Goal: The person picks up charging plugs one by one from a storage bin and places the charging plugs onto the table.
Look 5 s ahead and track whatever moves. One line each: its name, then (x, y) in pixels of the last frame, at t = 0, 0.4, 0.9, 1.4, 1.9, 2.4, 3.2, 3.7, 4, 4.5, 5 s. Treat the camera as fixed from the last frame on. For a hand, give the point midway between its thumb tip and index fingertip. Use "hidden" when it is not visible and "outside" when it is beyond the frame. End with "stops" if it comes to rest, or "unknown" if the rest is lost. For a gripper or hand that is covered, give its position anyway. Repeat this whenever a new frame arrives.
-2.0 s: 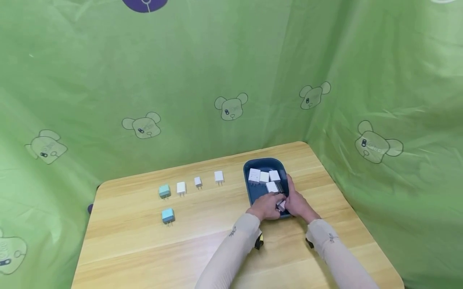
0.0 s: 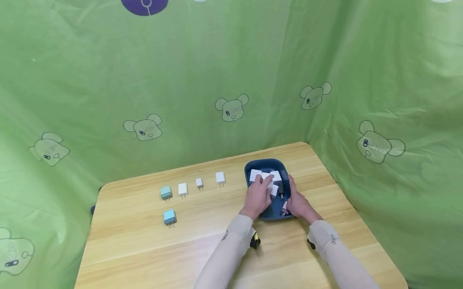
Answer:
cream-white charging plug: (270, 185) (261, 180) (239, 177) (212, 186) (191, 196) (187, 204) (186, 209) stops
left hand: (283, 181) (273, 177) (251, 180) (226, 190) (205, 201) (201, 208) (200, 214) (198, 215) (196, 216) (196, 217) (196, 210)

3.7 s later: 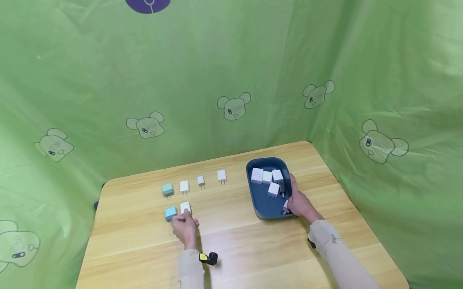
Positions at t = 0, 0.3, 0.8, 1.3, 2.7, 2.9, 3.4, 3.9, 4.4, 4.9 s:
left hand: (199, 212) (198, 213) (197, 215) (197, 208) (267, 184) (274, 188) (290, 197) (298, 206) stops

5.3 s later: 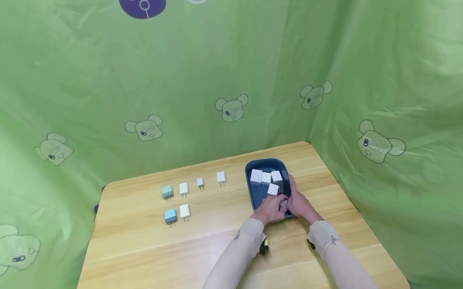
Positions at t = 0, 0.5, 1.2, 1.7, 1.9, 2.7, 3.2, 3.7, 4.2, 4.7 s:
pink charging plug: (284, 205) (281, 201) (271, 189) (250, 180) (239, 180) (209, 190) (204, 199) (203, 203) stops
left hand: (295, 203) (293, 198) (282, 186) (262, 177) (251, 177) (221, 189) (215, 197) (214, 202) stops

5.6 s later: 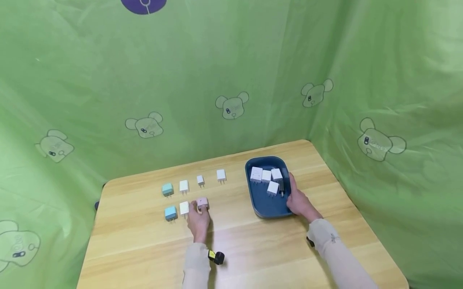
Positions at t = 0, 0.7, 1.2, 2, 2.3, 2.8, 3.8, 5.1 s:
white charging plug: (273, 188) (273, 188) (273, 188) (273, 188) (273, 187) (274, 185) (276, 191) (276, 200)
left hand: (211, 203) (224, 182) (262, 172) (286, 187) (287, 191) (286, 195) stops

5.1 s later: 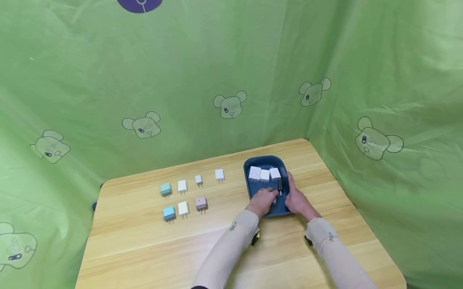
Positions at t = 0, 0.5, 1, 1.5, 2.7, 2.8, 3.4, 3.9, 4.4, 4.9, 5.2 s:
white charging plug: (274, 199) (274, 200) (274, 200) (273, 198) (243, 172) (238, 173) (226, 179) (226, 189) (226, 195) stops
left hand: (286, 196) (286, 199) (285, 198) (285, 197) (254, 172) (250, 171) (237, 177) (235, 188) (236, 194) stops

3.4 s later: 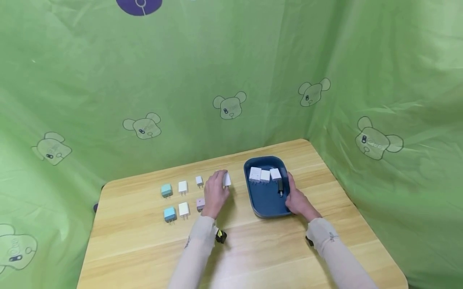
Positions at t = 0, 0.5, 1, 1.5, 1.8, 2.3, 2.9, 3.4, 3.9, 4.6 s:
white charging plug: (226, 180) (226, 190) (226, 195) stops
left hand: (238, 178) (235, 188) (236, 194) (237, 196) (238, 197) (241, 184) (265, 172) (282, 179) (292, 190) (294, 197)

